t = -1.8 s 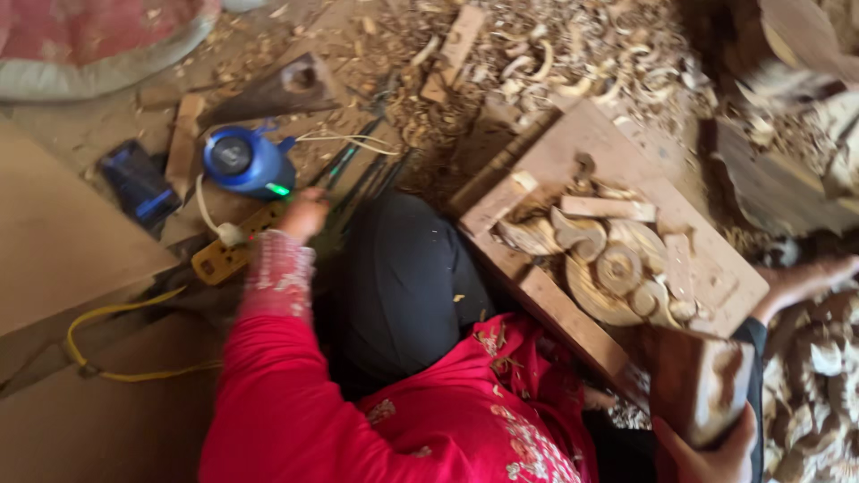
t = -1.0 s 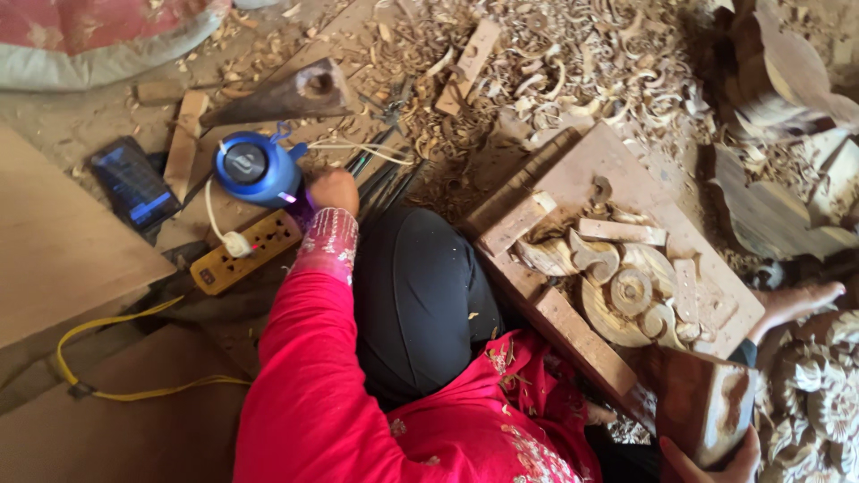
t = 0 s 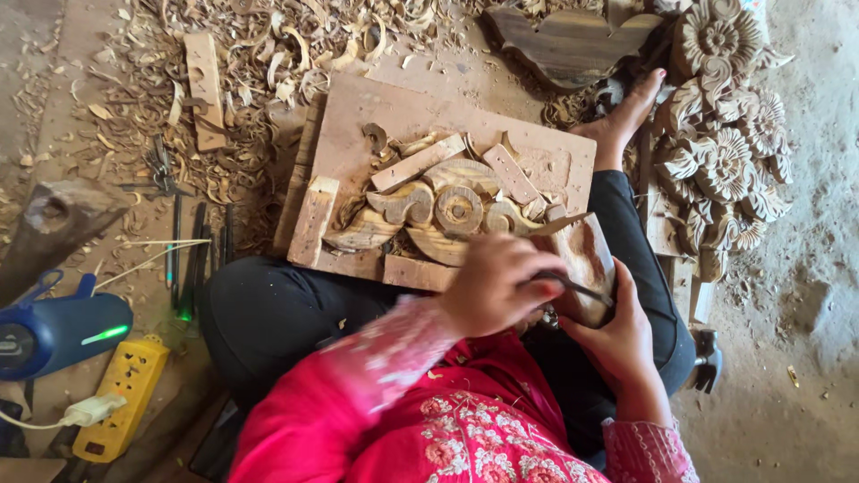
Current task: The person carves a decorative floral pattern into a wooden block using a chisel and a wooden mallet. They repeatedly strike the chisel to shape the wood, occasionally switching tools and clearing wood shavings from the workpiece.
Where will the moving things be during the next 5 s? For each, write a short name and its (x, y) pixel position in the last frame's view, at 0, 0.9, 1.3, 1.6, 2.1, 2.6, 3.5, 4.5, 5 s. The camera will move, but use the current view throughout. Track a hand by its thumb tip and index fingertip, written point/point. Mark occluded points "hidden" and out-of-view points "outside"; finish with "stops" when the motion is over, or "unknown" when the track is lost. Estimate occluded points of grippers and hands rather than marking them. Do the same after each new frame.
wooden block mallet: (580, 266) (579, 274) (637, 256) (712, 229) (711, 212) (617, 189) (562, 255) (597, 82) (543, 127)
narrow steel chisel: (570, 284) (540, 217) (540, 211) (538, 210) (528, 203) (505, 205) (379, 190) (439, 188) (435, 168)
left hand: (552, 291)/(555, 269) (573, 216)/(558, 219) (563, 208)/(551, 217) (562, 206)/(549, 216) (552, 197)/(545, 206) (536, 198)/(531, 212) (420, 196)/(410, 193) (459, 204)/(450, 201) (485, 244)/(490, 242)
right hand: (562, 319)/(616, 258) (564, 320)/(615, 261) (600, 308)/(650, 259) (650, 299)/(728, 226) (623, 290)/(726, 190) (602, 287)/(681, 174) (552, 310)/(602, 243) (552, 140)/(589, 47) (577, 195)/(621, 108)

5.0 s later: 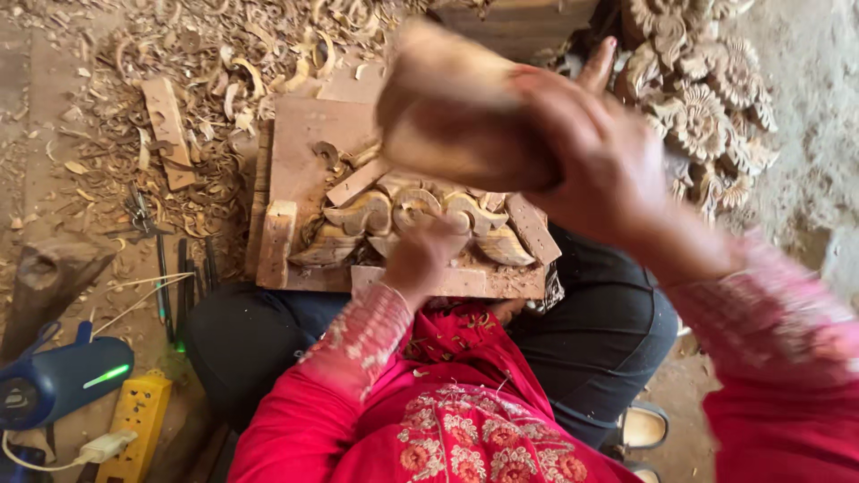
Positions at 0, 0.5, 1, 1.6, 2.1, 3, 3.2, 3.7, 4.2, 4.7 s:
wooden block mallet: (463, 114) (548, 188) (551, 181) (591, 65) (497, 136) (522, 236) (523, 237) (476, 209) (503, 171) (522, 255)
narrow steel chisel: (397, 169) (391, 151) (420, 143) (425, 147) (403, 290) (412, 272) (410, 268) (392, 208) (375, 154) (92, 234)
left hand: (457, 234)/(462, 231) (414, 186)/(405, 178) (427, 182)/(419, 174) (428, 188)/(422, 184) (419, 238)/(418, 240) (424, 238)/(420, 231) (427, 229)/(417, 231) (421, 206)/(414, 209) (389, 171)/(387, 176) (141, 231)/(143, 222)
right hand: (517, 173)/(523, 83) (544, 249)/(594, 173) (546, 243)/(599, 165) (539, 102)/(620, 1) (528, 194)/(560, 116) (534, 292)/(559, 220) (534, 293)/(559, 220) (508, 284)/(497, 238) (521, 236)/(570, 157) (519, 310)/(560, 238)

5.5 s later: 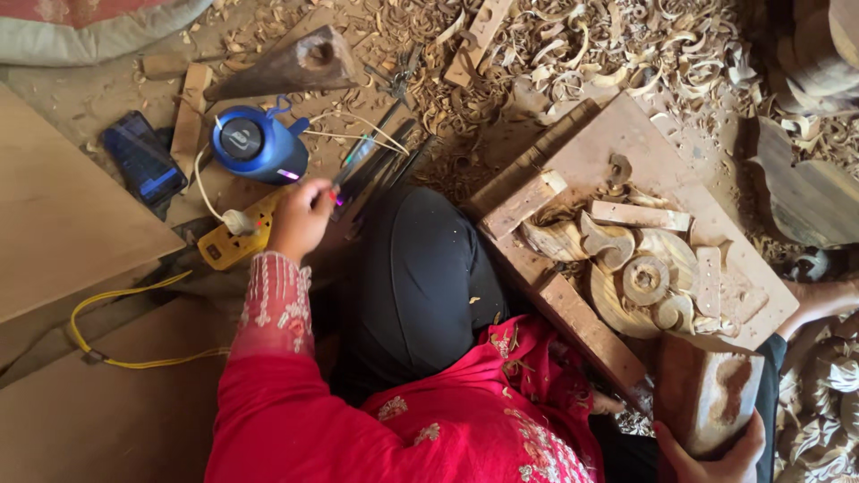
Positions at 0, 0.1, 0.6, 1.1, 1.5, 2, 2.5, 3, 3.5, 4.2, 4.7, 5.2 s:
wooden block mallet: (706, 393) (706, 394) (713, 392) (715, 396) (710, 397) (707, 396) (699, 395) (694, 405) (699, 396) (705, 397) (756, 368) (741, 85)
narrow steel chisel: (346, 172) (352, 190) hidden hidden hidden hidden hidden hidden hidden hidden hidden hidden
wide flared steel gouge: hidden hidden hidden hidden hidden (322, 236) (630, 136) (633, 179) (557, 236) (566, 228) (577, 230) (586, 228)
thin dark steel chisel: hidden hidden hidden hidden hidden hidden (663, 124) (636, 177) (635, 165) stops
left hand: (330, 196)/(331, 187) (333, 219)/(332, 211) (380, 184)/(382, 169) (383, 207)/(373, 201) (383, 215)/(373, 207) (303, 254)/(302, 244) (593, 142)/(588, 137) (619, 164)/(622, 162) (593, 261)/(592, 255) (591, 244)/(584, 235) (609, 246)/(601, 240) (612, 251)/(607, 243)
right hand: (659, 429)/(748, 417) (658, 427)/(746, 417) (666, 425)/(755, 413) (667, 425)/(759, 409) (665, 426)/(758, 413) (661, 430)/(759, 417) (658, 429)/(752, 417) (654, 440)/(744, 423) (656, 433)/(749, 419) (660, 438)/(764, 424) (712, 417)/(826, 390) (721, 182)/(850, 61)

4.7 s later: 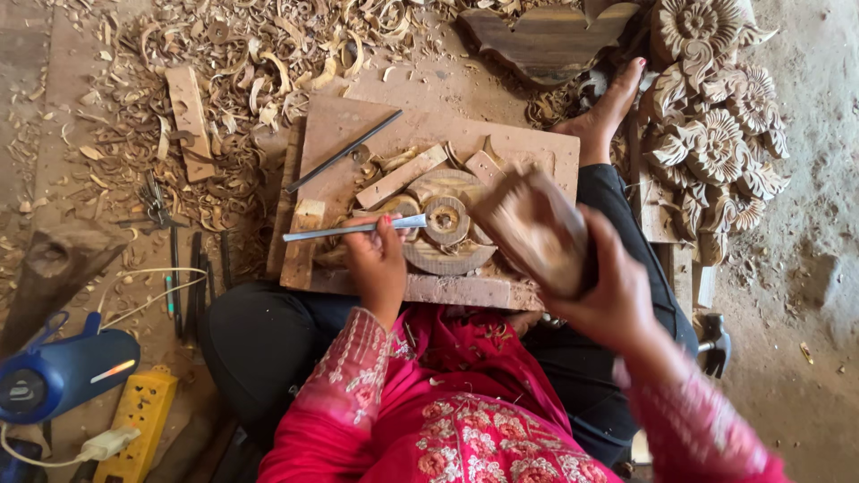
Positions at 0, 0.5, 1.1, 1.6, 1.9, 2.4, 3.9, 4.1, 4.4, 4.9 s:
wooden block mallet: (534, 231) (185, 122) (207, 166) (307, 194) (275, 121) (512, 126) (373, 58) (378, 74) (502, 145) (533, 233)
wide flared steel gouge: (354, 229) (365, 220) (370, 217) (390, 221) (384, 203) (372, 169) (395, 164) (400, 170) (391, 179) (360, 209)
left hand: (389, 220)/(381, 220) (398, 220)/(391, 217) (406, 219)/(400, 216) (412, 219)/(403, 218) (432, 234)/(432, 237) (401, 180)/(396, 178) (424, 181)/(417, 184) (423, 183)/(415, 184) (421, 194)/(414, 190) (401, 210)/(398, 210)
right hand: (540, 290)/(581, 209) (308, 165)/(197, 67) (303, 166)/(209, 87) (333, 185)/(235, 143) (371, 182)/(312, 81) (524, 203)/(560, 100) (433, 67)/(390, 11) (457, 103)/(400, 33) (514, 217)/(544, 126) (542, 292)/(569, 206)

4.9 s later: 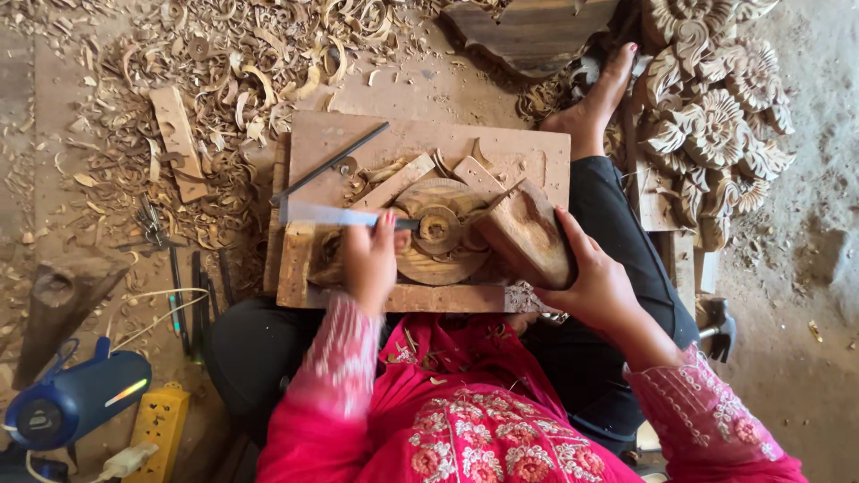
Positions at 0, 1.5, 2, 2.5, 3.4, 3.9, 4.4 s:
wooden block mallet: (526, 233) (524, 237) (480, 34) (503, 128) (534, 253) stops
wide flared steel gouge: (349, 217) (395, 133) (406, 131) (415, 134) (374, 197) (408, 127) (450, 133)
left hand: (391, 215)/(388, 215) (417, 164)/(407, 157) (423, 167)/(411, 161) (430, 174)/(418, 170) (368, 177)/(370, 183) (424, 149)/(417, 149) (457, 165)/(446, 156)
right hand: (537, 293)/(562, 204) (534, 296)/(565, 213) (507, 80)/outside unknown

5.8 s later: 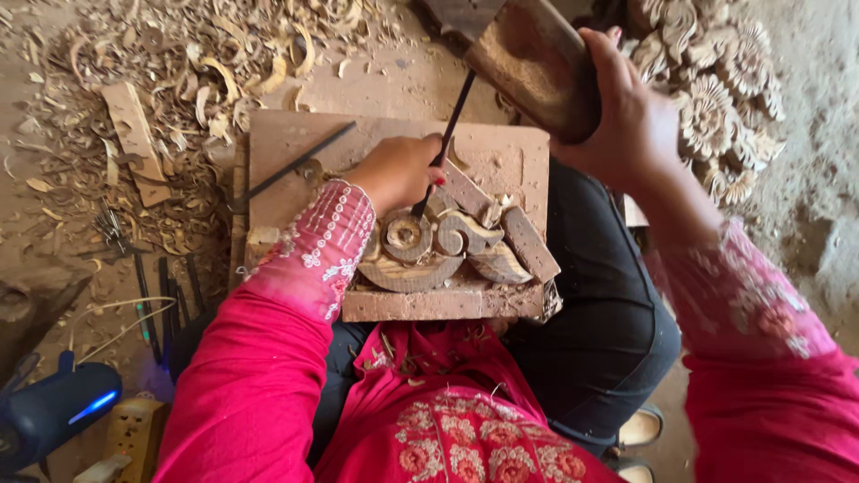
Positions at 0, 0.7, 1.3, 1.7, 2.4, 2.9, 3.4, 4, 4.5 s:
wooden block mallet: (537, 67) (622, 35) (517, 262) (516, 265) (571, 256) (671, 259) (631, 197) (697, 155) (654, 213)
wide flared steel gouge: (446, 142) (444, 142) (460, 111) (340, 174) (516, 212) (509, 197) (505, 197) (499, 193) (492, 200)
left hand: (442, 173)/(433, 160) (440, 180)/(431, 166) (457, 129)/(460, 146) (318, 146)/(338, 152) (539, 209)/(536, 199) (536, 189)/(532, 189) (534, 186)/(530, 193) (525, 183)/(517, 191) (507, 194)/(502, 201)
right hand: (554, 129)/(620, 39) (547, 106)/outside (532, 316)/(560, 232) (527, 322)/(551, 238) (558, 303)/(614, 226) (637, 306)/(721, 236) (648, 252)/(690, 162) (635, 217)/(694, 125) (636, 268)/(676, 161)

